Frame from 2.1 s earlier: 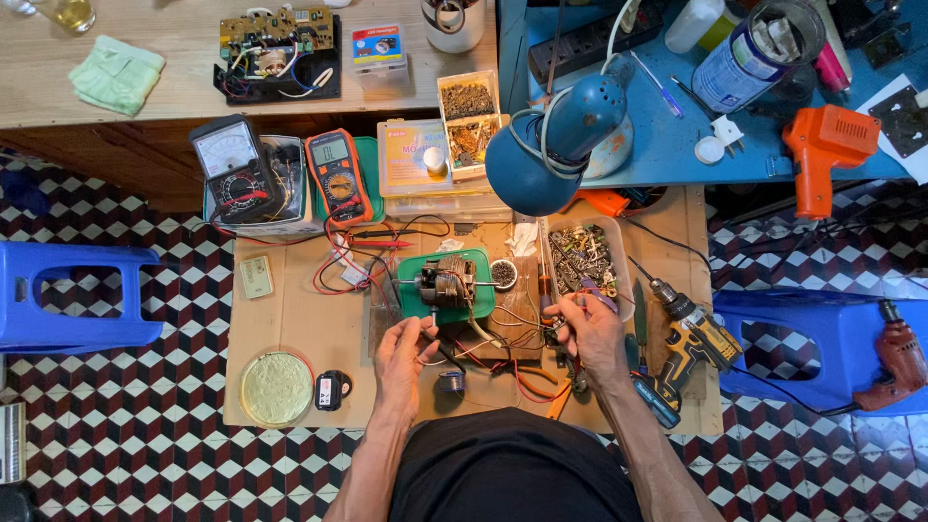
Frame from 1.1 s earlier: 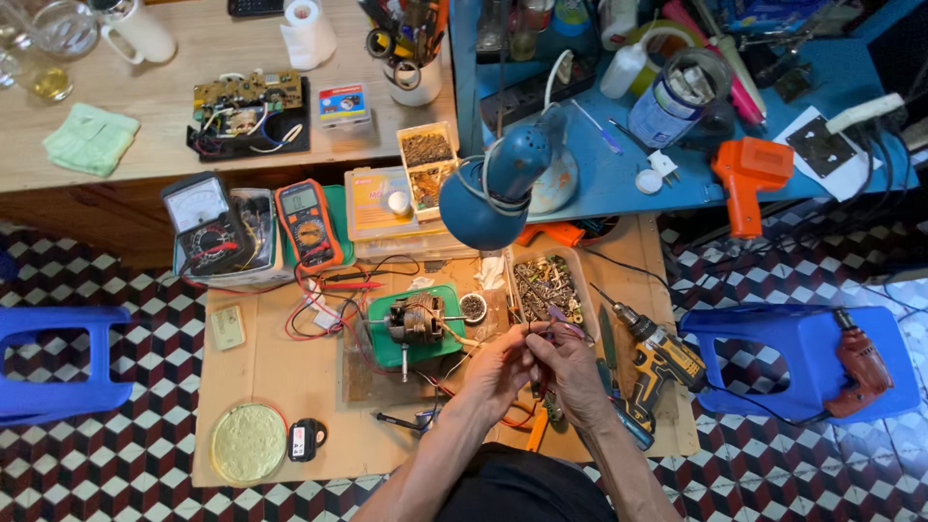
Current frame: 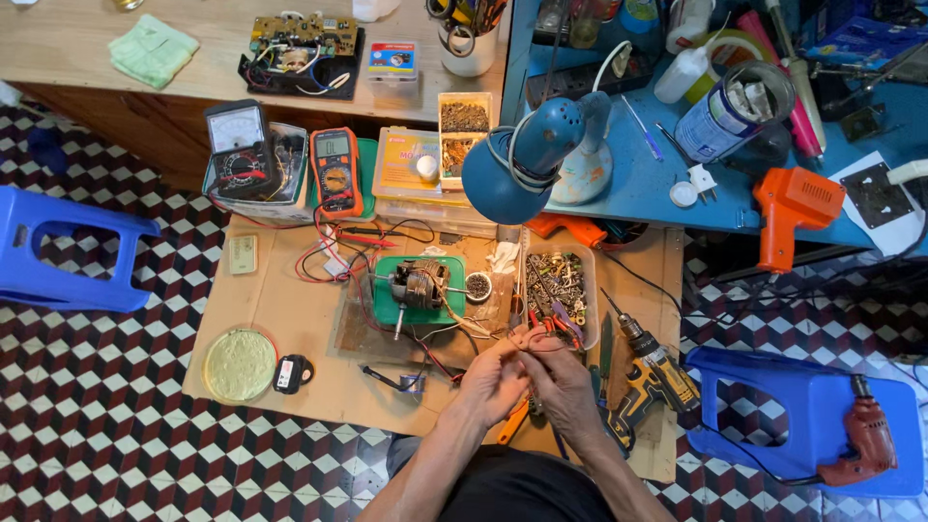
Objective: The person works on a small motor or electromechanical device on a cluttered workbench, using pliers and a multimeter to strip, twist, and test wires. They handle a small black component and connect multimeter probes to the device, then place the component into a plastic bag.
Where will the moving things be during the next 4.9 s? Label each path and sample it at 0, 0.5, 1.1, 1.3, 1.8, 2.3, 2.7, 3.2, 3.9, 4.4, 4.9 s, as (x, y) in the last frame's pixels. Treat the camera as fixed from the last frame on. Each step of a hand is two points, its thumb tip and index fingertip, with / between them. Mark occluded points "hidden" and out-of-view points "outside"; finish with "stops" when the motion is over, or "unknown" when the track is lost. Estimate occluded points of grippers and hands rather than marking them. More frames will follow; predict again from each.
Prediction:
left hand: (514, 338)/(527, 329) (495, 364)/(500, 356) (460, 374)/(454, 362) (453, 355)/(448, 347) (459, 350)/(459, 337) (458, 352)/(450, 344) (469, 351)/(473, 362) (452, 348)/(465, 360) (442, 376)/(450, 397) (466, 368)/(480, 374) (482, 407)/(489, 418)
right hand: (526, 362)/(524, 349) (544, 359)/(532, 354) (466, 360)/(468, 356) (467, 349)/(465, 355) (478, 340)/(480, 351) (474, 340)/(477, 358) (476, 342)/(474, 345) (481, 353)/(480, 346) (489, 337)/(495, 343) (525, 328)/(522, 336) (524, 313)/(519, 318)

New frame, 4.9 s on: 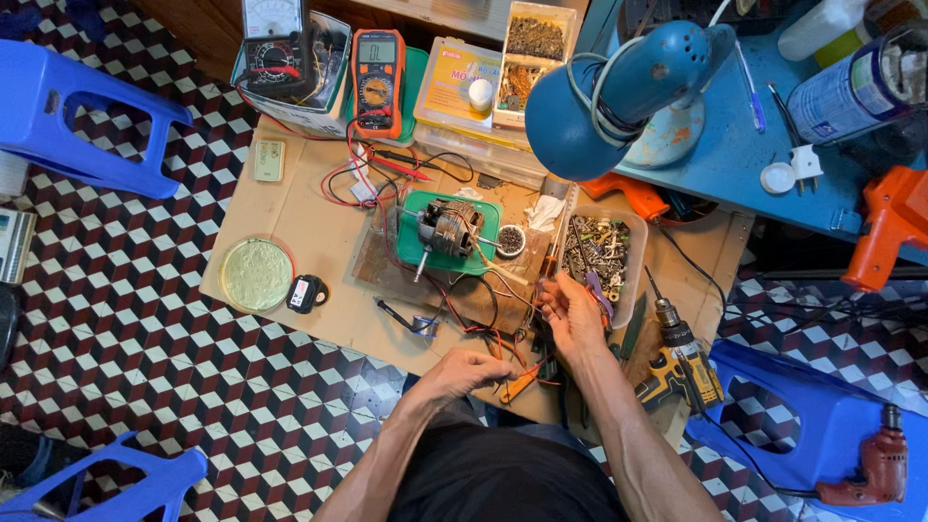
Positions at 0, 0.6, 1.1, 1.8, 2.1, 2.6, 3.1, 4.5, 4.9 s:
yellow-handled wire stripper: (564, 360) (564, 360) (564, 360) (564, 360) (564, 360) (564, 360) (578, 325) (522, 271) (522, 270)
left hand: (505, 367)/(510, 378) (475, 279)/(483, 245) (527, 242)/(536, 245) (519, 230)/(524, 234) (508, 214)/(516, 210) (514, 225)/(521, 230) (521, 240)/(525, 240) (495, 236)/(496, 239) (502, 237)/(501, 241)
right hand: (565, 275)/(556, 278) (527, 292)/(525, 292) (511, 311)/(512, 301) (541, 377)/(550, 383) (539, 376)/(549, 383) (533, 377)/(549, 385) (552, 347)/(568, 323) (508, 271)/(518, 291) (509, 273)/(516, 291)

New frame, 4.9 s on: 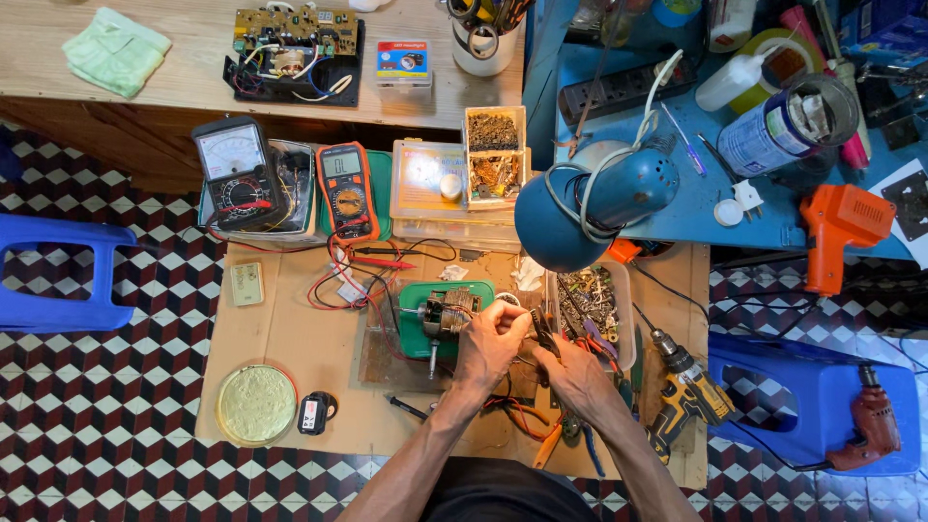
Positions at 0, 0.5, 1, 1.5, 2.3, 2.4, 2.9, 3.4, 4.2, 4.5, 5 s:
yellow-handled wire stripper: (547, 338) (549, 343) (549, 351) (550, 360) (590, 306) stops
left hand: (525, 315)/(523, 318) (523, 318)/(523, 317) (524, 322)/(523, 322) (526, 333)/(522, 336) (512, 363)/(515, 362) (513, 363)/(515, 359) (360, 335)/(387, 350) (457, 367)/(467, 366) (444, 379)/(452, 378) (447, 391)/(447, 382) (479, 330)/(484, 329)
right hand: (540, 348)/(547, 360) (549, 363)/(555, 320) (548, 365)/(554, 332) (554, 379)/(552, 351) (556, 372)/(555, 348) (529, 388)/(525, 358) (556, 379)/(549, 375) (559, 373)/(553, 370) (575, 364)/(568, 363) (584, 366)/(575, 364) (582, 418)/(580, 407)

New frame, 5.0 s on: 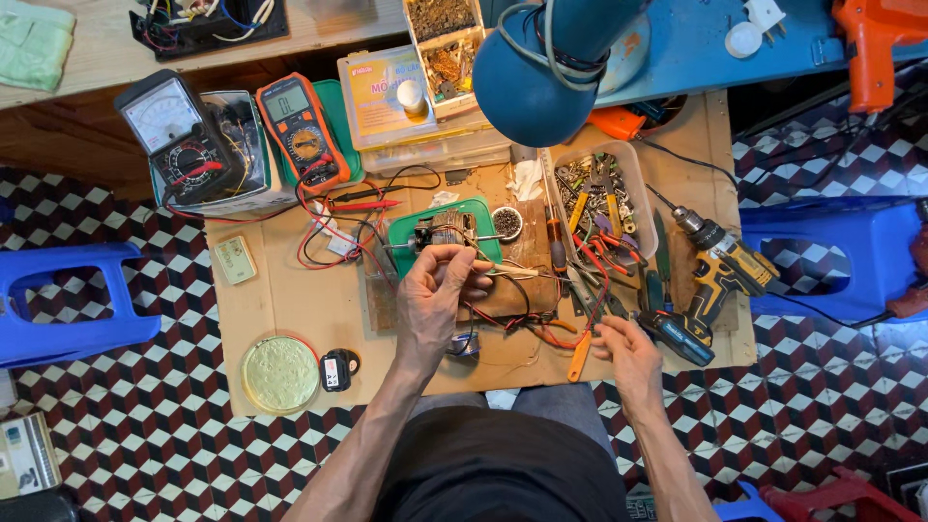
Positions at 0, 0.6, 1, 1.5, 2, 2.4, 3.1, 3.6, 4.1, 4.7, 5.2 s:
black test probe: (428, 348) (428, 348) (428, 348) (428, 348) (428, 348) (428, 348) (428, 348) (428, 348) (428, 348) (502, 364) (587, 383)
red test probe: (592, 258) (592, 258) (592, 258) (592, 258) (592, 258) (581, 246) (591, 315) (523, 282) (538, 339) (572, 351) (612, 366)
left hand: (465, 256)/(472, 254) (459, 283)/(466, 281) (457, 278)/(464, 276) (439, 272)/(446, 269) (412, 272)/(422, 270) (418, 280)/(426, 277) (394, 273)/(404, 269) (366, 289)/(376, 283) (366, 285)/(377, 282) (428, 298)/(435, 290) (493, 285)/(505, 272)
right hand: (607, 329)/(603, 319) (587, 352)/(589, 344) (583, 359)/(589, 353) (577, 346)/(585, 334) (604, 332)/(603, 328) (585, 254)/(589, 248) (583, 326)/(580, 322) (515, 287)/(530, 287) (528, 338)/(538, 349) (412, 364)/(411, 357) (578, 348)/(565, 351)

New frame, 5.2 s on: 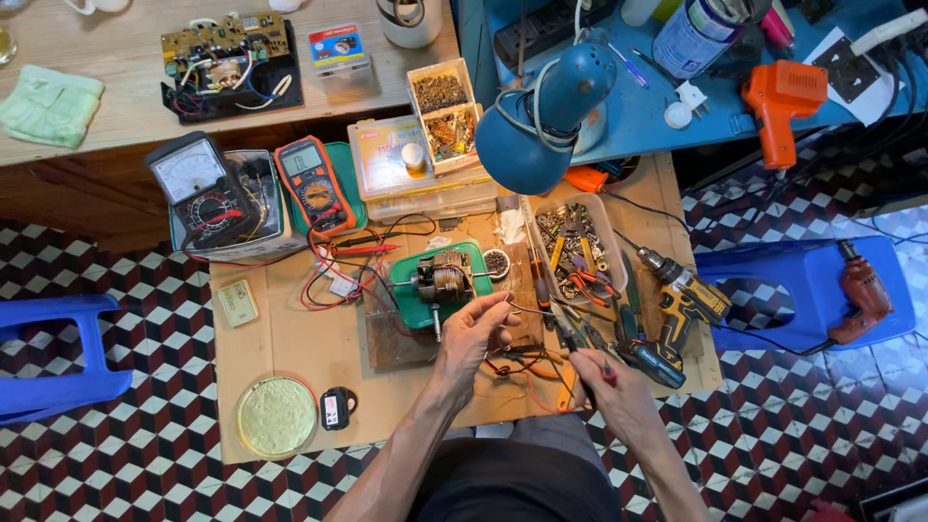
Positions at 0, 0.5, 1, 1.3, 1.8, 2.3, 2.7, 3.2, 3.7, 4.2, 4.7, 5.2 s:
black test probe: (587, 391) (545, 332) (588, 345) (567, 349) (549, 353) (578, 346) (578, 350) (571, 356) (568, 357) (564, 357) (568, 365) (573, 363)
red test probe: (608, 374) (567, 340) (580, 330) (580, 342) (563, 334) (572, 307) (600, 310) (583, 322) (583, 322) (571, 307) stops
left hand: (500, 305)/(508, 296) (517, 312)/(520, 302) (541, 311)/(543, 304) (521, 324)/(522, 318) (499, 341)/(497, 337) (552, 322)/(548, 323) (551, 319)/(544, 323) (552, 323)/(542, 325) (551, 323)/(541, 325) (544, 315)/(536, 319) (546, 320)/(538, 324) (546, 321)/(539, 326)
right hand: (577, 359)/(565, 365) (547, 336)/(540, 339) (563, 331)/(553, 342) (567, 332)/(556, 335) (557, 306)/(546, 326) (552, 309)/(545, 320) (596, 281)/(569, 285) (571, 300)/(553, 291) (573, 296)/(552, 288) (563, 289)/(544, 279) stops

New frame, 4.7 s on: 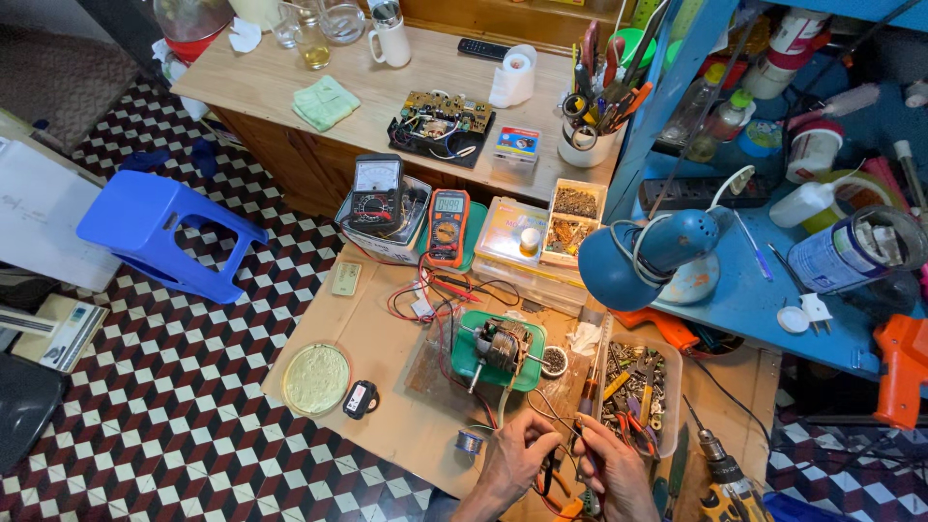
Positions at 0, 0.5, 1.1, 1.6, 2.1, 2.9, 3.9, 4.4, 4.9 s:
black test probe: (548, 473) (553, 474) (557, 475) (556, 464) (551, 465) (563, 467) stops
right hand: (590, 432)/(582, 417) (590, 428)/(582, 413) (602, 428)/(593, 413) (591, 439)/(588, 409) (593, 442)/(589, 415) (606, 433)/(596, 417) stops

